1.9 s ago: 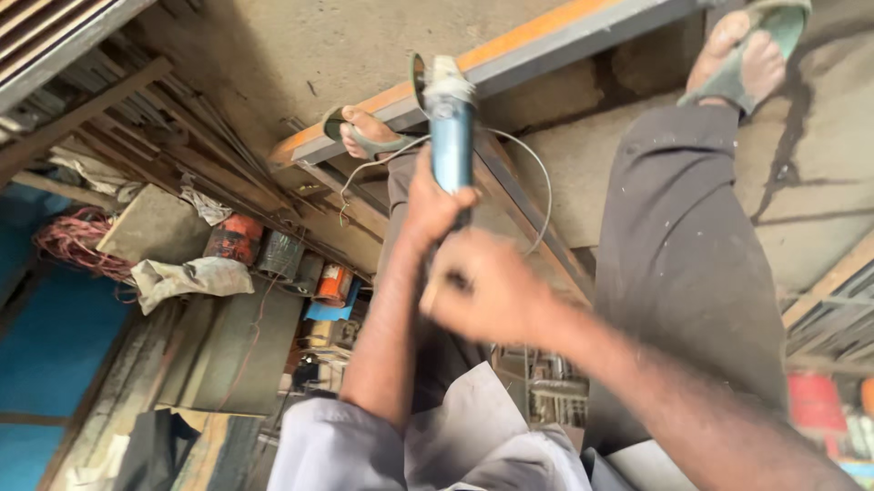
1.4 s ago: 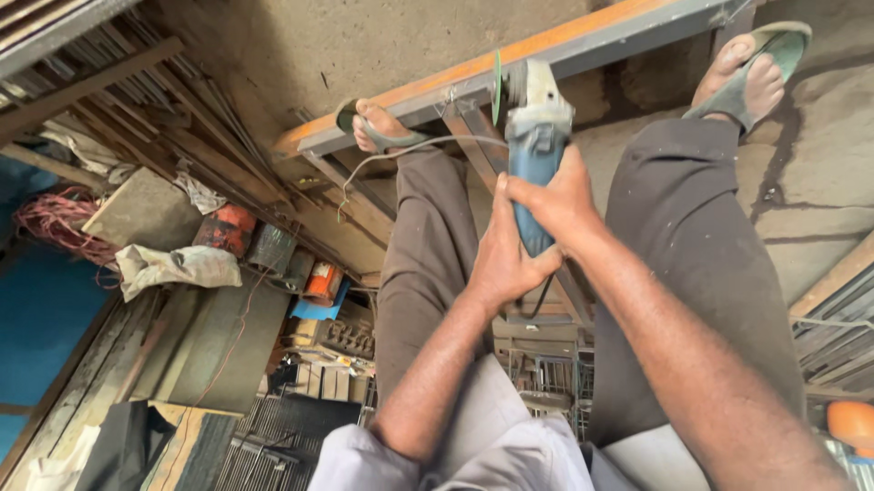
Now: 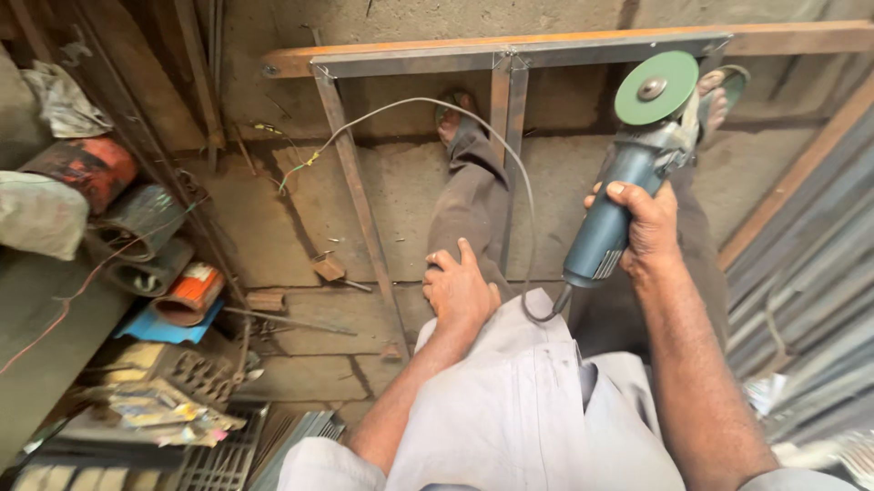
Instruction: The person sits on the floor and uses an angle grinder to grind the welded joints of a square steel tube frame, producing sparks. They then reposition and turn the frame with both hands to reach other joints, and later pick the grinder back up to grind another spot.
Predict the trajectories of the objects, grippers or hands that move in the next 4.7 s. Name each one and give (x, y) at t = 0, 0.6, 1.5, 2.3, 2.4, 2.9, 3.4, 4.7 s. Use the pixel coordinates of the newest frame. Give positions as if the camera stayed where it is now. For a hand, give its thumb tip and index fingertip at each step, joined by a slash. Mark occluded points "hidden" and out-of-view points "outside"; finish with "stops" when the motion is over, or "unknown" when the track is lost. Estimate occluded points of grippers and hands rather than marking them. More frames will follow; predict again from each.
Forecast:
angle grinder with green disc: (632, 170) (550, 103) outside outside outside outside outside outside
left hand: (491, 289)/(458, 239) (476, 237)/(444, 191) outside unknown
right hand: (616, 189)/(625, 167) (531, 129)/(543, 111) outside outside outside outside outside outside

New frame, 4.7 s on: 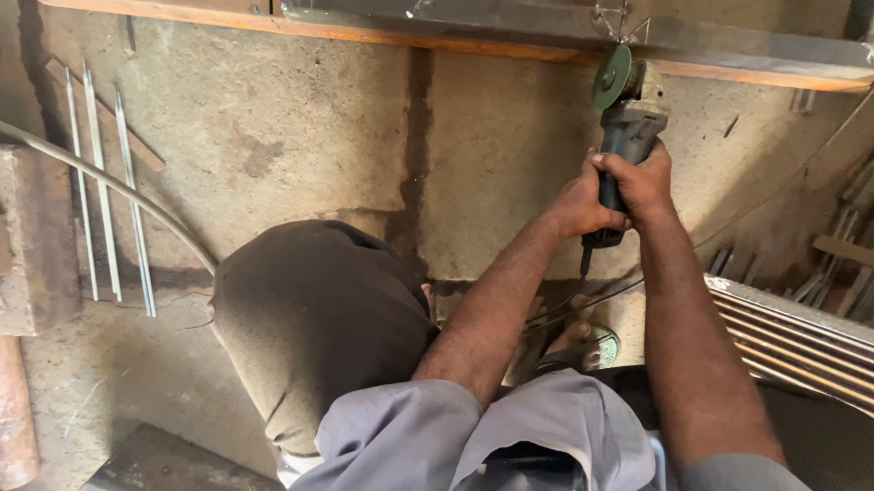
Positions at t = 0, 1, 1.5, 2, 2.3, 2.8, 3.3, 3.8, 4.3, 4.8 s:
angle grinder with green disc: (628, 140) (652, 120) (631, 138) (638, 142) (621, 178) (615, 185) (612, 188) (620, 155) (630, 139) (632, 136)
left hand: (629, 226)/(592, 146) (645, 219)/(623, 153) (635, 225)/(592, 145) (640, 231)/(599, 152) (559, 129)/(557, 117) (538, 16)/outside (524, 31)/outside (542, 18)/outside (611, 153)/(572, 150) (634, 228)/(601, 157)
right hand: (600, 152)/(621, 133) (607, 139)/(630, 114) (599, 152)/(618, 132) (609, 158)/(626, 142) (600, 183)/(610, 172) (593, 196)/(605, 184) (592, 198)/(605, 185) (592, 168)/(613, 147) (599, 156)/(620, 133) (601, 153)/(625, 131)

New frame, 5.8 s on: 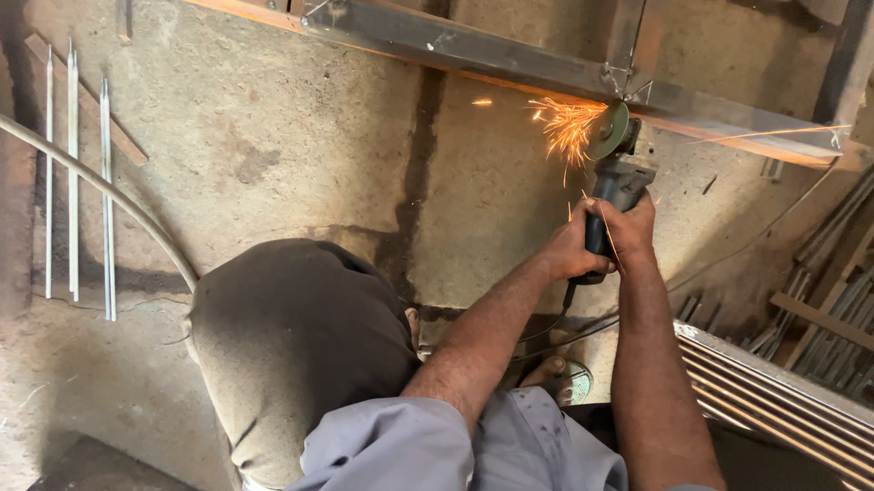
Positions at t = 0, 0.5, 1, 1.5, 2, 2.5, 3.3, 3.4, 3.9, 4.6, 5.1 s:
angle grinder with green disc: (617, 184) (629, 180) (628, 182) (622, 189) (618, 189) (616, 190) (643, 208) (641, 204) (662, 202) (623, 218) (618, 220)
left hand: (613, 268)/(586, 192) (615, 268)/(600, 217) (616, 267)/(598, 203) (616, 275)/(593, 205) (613, 272)/(591, 203) (610, 273)/(585, 204) (623, 292)/(624, 218) (626, 289)/(625, 215) (628, 289)/(635, 207) (606, 283)/(598, 228) (580, 287)/(582, 218)
right hand: (590, 197)/(610, 179) (594, 194)/(615, 175) (595, 193)/(617, 173) (592, 203)/(616, 185) (589, 200)/(611, 181) (588, 204)/(608, 188) (682, 199)/(641, 195) (679, 197)/(643, 193) (659, 206)/(655, 197) (628, 219)/(617, 217) (618, 218)/(607, 219)

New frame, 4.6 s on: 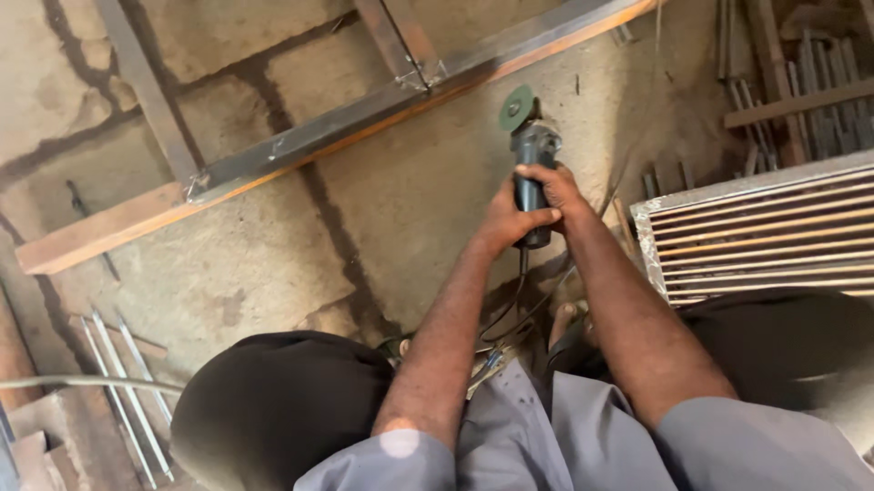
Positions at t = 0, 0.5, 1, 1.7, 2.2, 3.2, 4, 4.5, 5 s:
angle grinder with green disc: (533, 157) (535, 161) (543, 166) (553, 168) (553, 178) (547, 184) (542, 208) stops
square steel tube frame: (311, 139) (311, 139) (311, 139) (311, 139) (311, 139) (311, 139) (332, 144) stops
left hand: (556, 215)/(526, 178) (544, 233)/(510, 180) (549, 240)/(511, 184) (553, 242)/(524, 186) (560, 252)/(523, 196) (460, 154)/(459, 149) (319, 179)/(318, 142) stops
right hand: (515, 156)/(515, 161) (513, 161)/(514, 168) (522, 166)/(519, 171) (523, 173)/(523, 179) (528, 177)/(526, 186) (507, 205)/(528, 198) (497, 108)/(491, 52) (500, 104)/(496, 79) (503, 107)/(503, 89)

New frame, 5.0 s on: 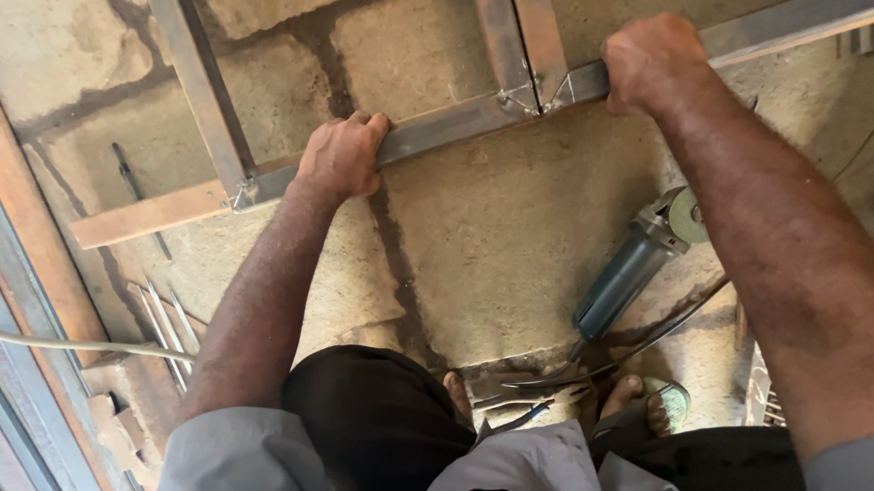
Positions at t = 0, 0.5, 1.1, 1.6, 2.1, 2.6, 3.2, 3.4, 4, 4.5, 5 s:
square steel tube frame: (396, 140) (396, 146) (387, 148) (379, 152) (381, 159) (380, 163) (383, 164) (383, 164) (379, 168) (385, 172) (404, 161)
square steel tube frame: (717, 44) (715, 45) (738, 37) (739, 32) (735, 37) (737, 47) (737, 37) (735, 41) (745, 41) (742, 38) (739, 45)
left hand: (371, 175)/(378, 134) (379, 178)/(376, 137) (389, 178)/(379, 134) (547, 2)/(499, 13) (544, 24)/(483, 37) (544, 29)/(485, 44) (497, 33)/(440, 38) (250, 73)/(147, 71) (217, 85)/(190, 78) (233, 93)/(207, 84) (401, 172)/(366, 146)
right hand: (621, 103)/(628, 75) (614, 107)/(627, 75) (606, 94)/(604, 45) (619, 94)/(615, 42) (621, 97)/(616, 53) (620, 109)/(611, 68) (614, 117)/(607, 73) (621, 119)/(612, 80) (624, 123)/(614, 84) (630, 116)/(621, 78) (627, 127)/(624, 83)

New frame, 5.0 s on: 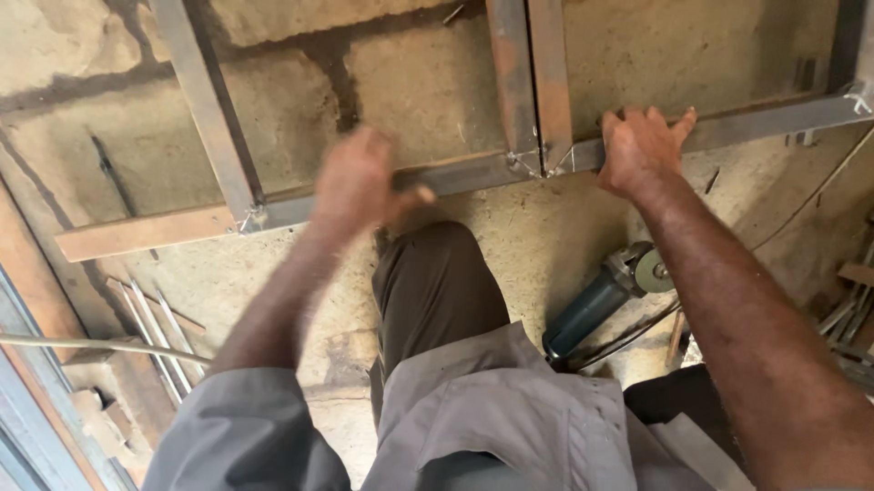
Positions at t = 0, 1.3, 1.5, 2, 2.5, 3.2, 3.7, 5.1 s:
square steel tube frame: (403, 184) (410, 187) (418, 183) (423, 179) (365, 179) (388, 182) stops
left hand: (400, 196)/(366, 165) (416, 215)/(405, 167) (413, 209)/(409, 167) (413, 206)/(412, 168) (333, 238)/(311, 176) (422, 202)/(428, 159) (435, 200)/(426, 170) (550, 98)/(498, 86)
right hand: (607, 175)/(610, 135) (598, 171)/(594, 131) (600, 169)/(598, 132) (603, 166)/(598, 132) (591, 173)/(594, 125) (601, 169)/(599, 130) (600, 177)/(602, 134) (595, 178)/(594, 131)

